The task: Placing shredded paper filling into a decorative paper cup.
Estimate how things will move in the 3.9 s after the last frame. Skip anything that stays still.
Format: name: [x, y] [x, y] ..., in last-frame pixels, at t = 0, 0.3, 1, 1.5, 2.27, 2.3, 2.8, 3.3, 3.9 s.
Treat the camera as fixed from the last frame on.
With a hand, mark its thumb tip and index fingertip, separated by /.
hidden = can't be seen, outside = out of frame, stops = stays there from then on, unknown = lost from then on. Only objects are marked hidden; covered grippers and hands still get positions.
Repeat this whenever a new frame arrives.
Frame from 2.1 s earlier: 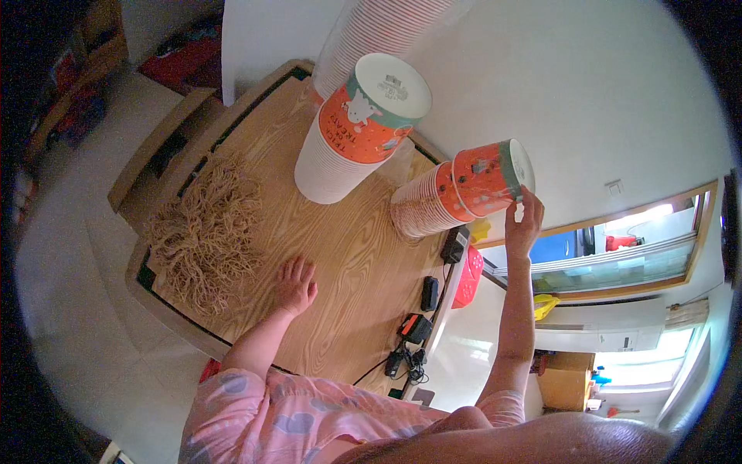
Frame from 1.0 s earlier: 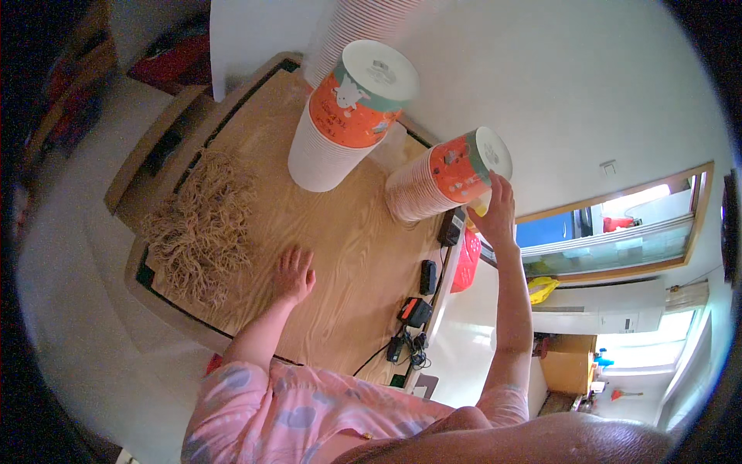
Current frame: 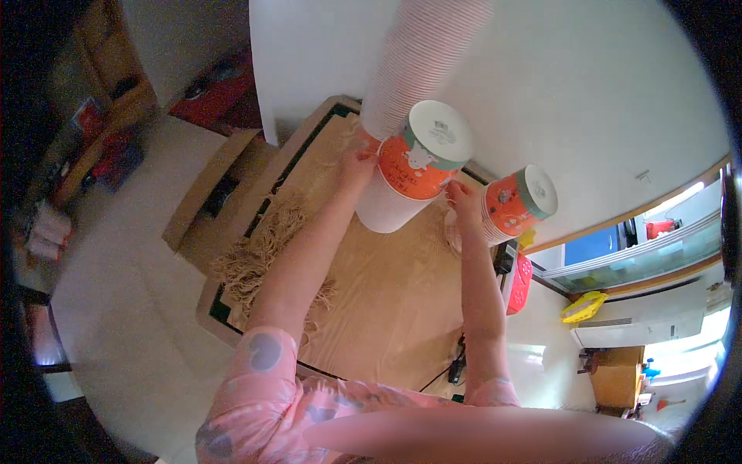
orange trick-or-treat paper bucket with white interior: [424, 150] [445, 136] [401, 314] [402, 339] stops
strand of brown twine: hidden hidden [298, 253] [298, 198] [385, 341] [387, 349] [396, 381] [393, 378] [387, 366]
left hand: [372, 154]/[368, 155] [395, 134]/[392, 122] [303, 253]/[300, 252] [301, 194]/[299, 197] [358, 347]/[354, 345] [381, 347]/[381, 349] [391, 377]/[392, 374] [385, 374]/[387, 370] [383, 367]/[382, 367]
right hand: [454, 184]/[448, 183] [470, 170]/[464, 173] [418, 347]/[417, 342] [433, 361]/[432, 353] [429, 366]/[427, 361] [431, 365]/[429, 360] [398, 383]/[398, 374] [399, 379]/[401, 375] [392, 369]/[390, 370]

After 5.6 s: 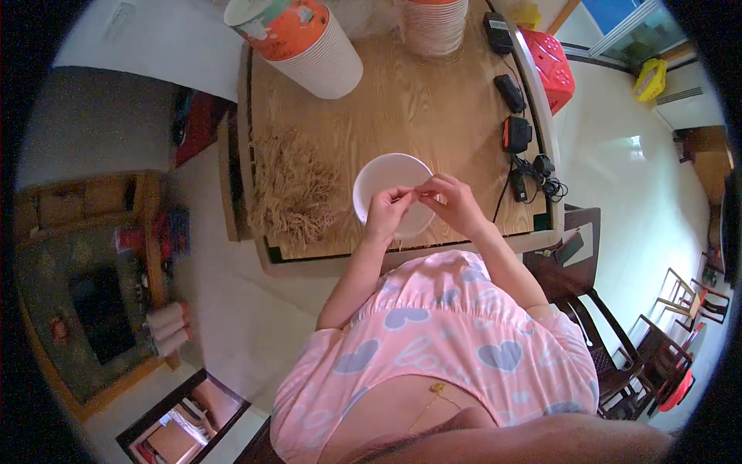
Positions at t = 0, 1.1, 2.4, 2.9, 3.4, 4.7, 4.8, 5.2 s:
orange trick-or-treat paper bucket with white interior: [392, 186] [392, 186] [397, 197] [425, 220] [409, 236] [409, 236] [406, 238] [412, 236]
strand of brown twine: [414, 194] [425, 180] [434, 173] [419, 172] [413, 182] [418, 177] stops
left hand: [414, 194]/[418, 194] [421, 180]/[419, 181] [413, 182]/[411, 160] [406, 182]/[402, 180] [413, 190]/[409, 179] [412, 163]/[413, 165] [409, 165]/[413, 165] [415, 173]/[412, 183]
right hand: [426, 199]/[423, 188] [448, 177]/[445, 176] [439, 172]/[439, 170] [442, 162]/[442, 162] [419, 182]/[422, 180] [427, 181]/[430, 179] stops

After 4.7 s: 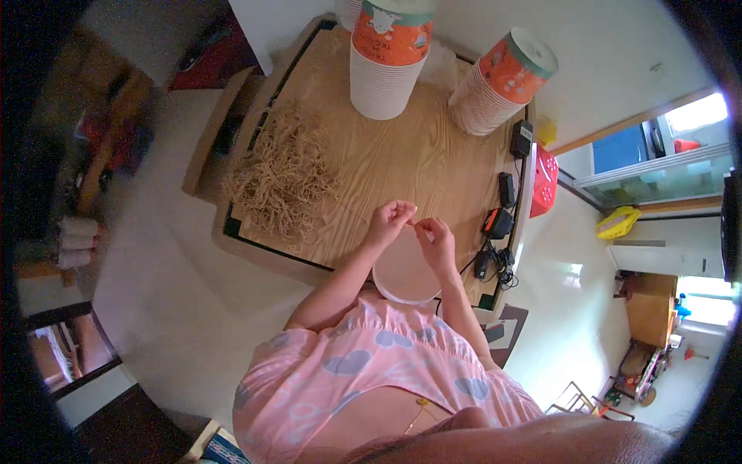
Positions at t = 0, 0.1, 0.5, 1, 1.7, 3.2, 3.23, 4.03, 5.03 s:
left hand: [412, 208]/[411, 209] [411, 208]/[412, 210] [407, 217]/[399, 224] [411, 219]/[407, 223] [415, 221]/[411, 219] [412, 218]/[412, 216] [412, 218]/[412, 216] [410, 215]/[410, 216] [406, 210]/[404, 210]
right hand: [419, 228]/[421, 228] [418, 229]/[419, 228] [420, 229]/[422, 228] [420, 227]/[422, 224] [420, 219]/[422, 217] [417, 213]/[416, 213] [416, 213]/[416, 212] [418, 222]/[421, 220] [414, 226]/[415, 223]

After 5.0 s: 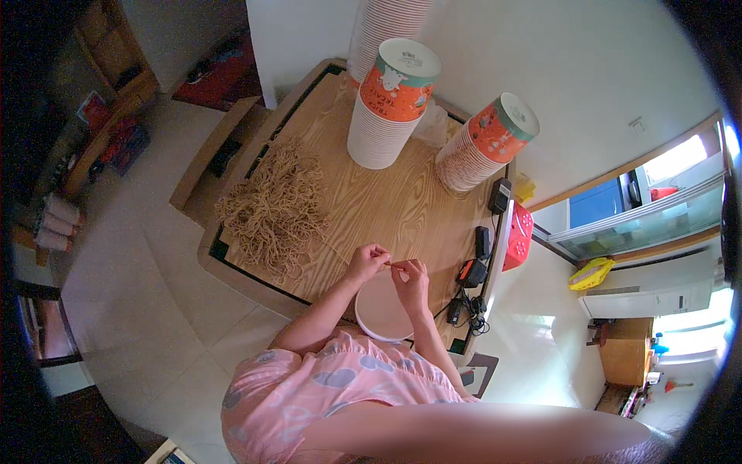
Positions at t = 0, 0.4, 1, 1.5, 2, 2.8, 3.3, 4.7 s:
left hand: [389, 255]/[387, 255] [391, 255]/[390, 257] [391, 255]/[389, 258] [395, 254]/[394, 256] [390, 255]/[389, 259] [389, 258]/[389, 261] [393, 261]/[391, 262] [392, 271]/[389, 267]

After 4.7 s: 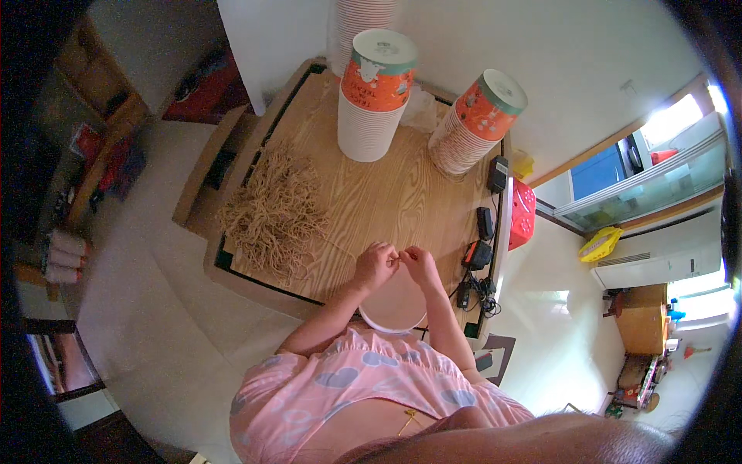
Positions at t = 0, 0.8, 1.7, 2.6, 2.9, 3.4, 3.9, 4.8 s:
left hand: [395, 262]/[391, 257] [397, 260]/[393, 259] [395, 260]/[392, 260] [392, 254]/[390, 255] [392, 251]/[390, 252] [394, 251]/[392, 252] [386, 237]/[384, 239] [390, 237]/[389, 238]

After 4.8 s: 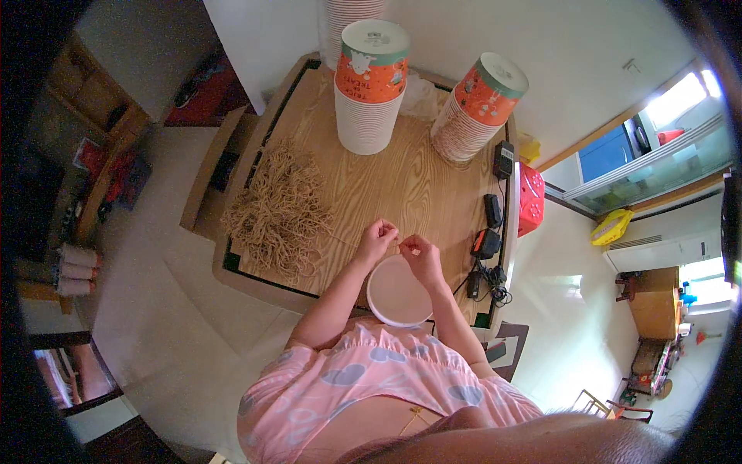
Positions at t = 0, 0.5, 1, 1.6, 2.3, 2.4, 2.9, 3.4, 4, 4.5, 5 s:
strand of brown twine: [398, 239] [398, 240] [400, 240] [396, 249] [401, 242] [401, 241] [402, 241] [398, 237] [404, 254] [403, 241] [399, 240]
left hand: [396, 230]/[395, 231] [396, 233]/[393, 232] [404, 245]/[405, 241] [397, 238]/[396, 239] [402, 246]/[402, 243] [402, 243]/[401, 243] [400, 241]/[401, 242] [397, 235]/[397, 237] [401, 247]/[399, 247] [401, 242]/[400, 243] [400, 240]/[399, 239]
right hand: [403, 249]/[405, 245] [403, 245]/[406, 240] [405, 236]/[404, 232] [405, 256]/[406, 249] [408, 236]/[413, 234] [406, 235]/[411, 233] [407, 234]/[408, 233] [402, 239]/[405, 233] [408, 266]/[411, 264] [410, 238]/[414, 236] [407, 242]/[410, 240]

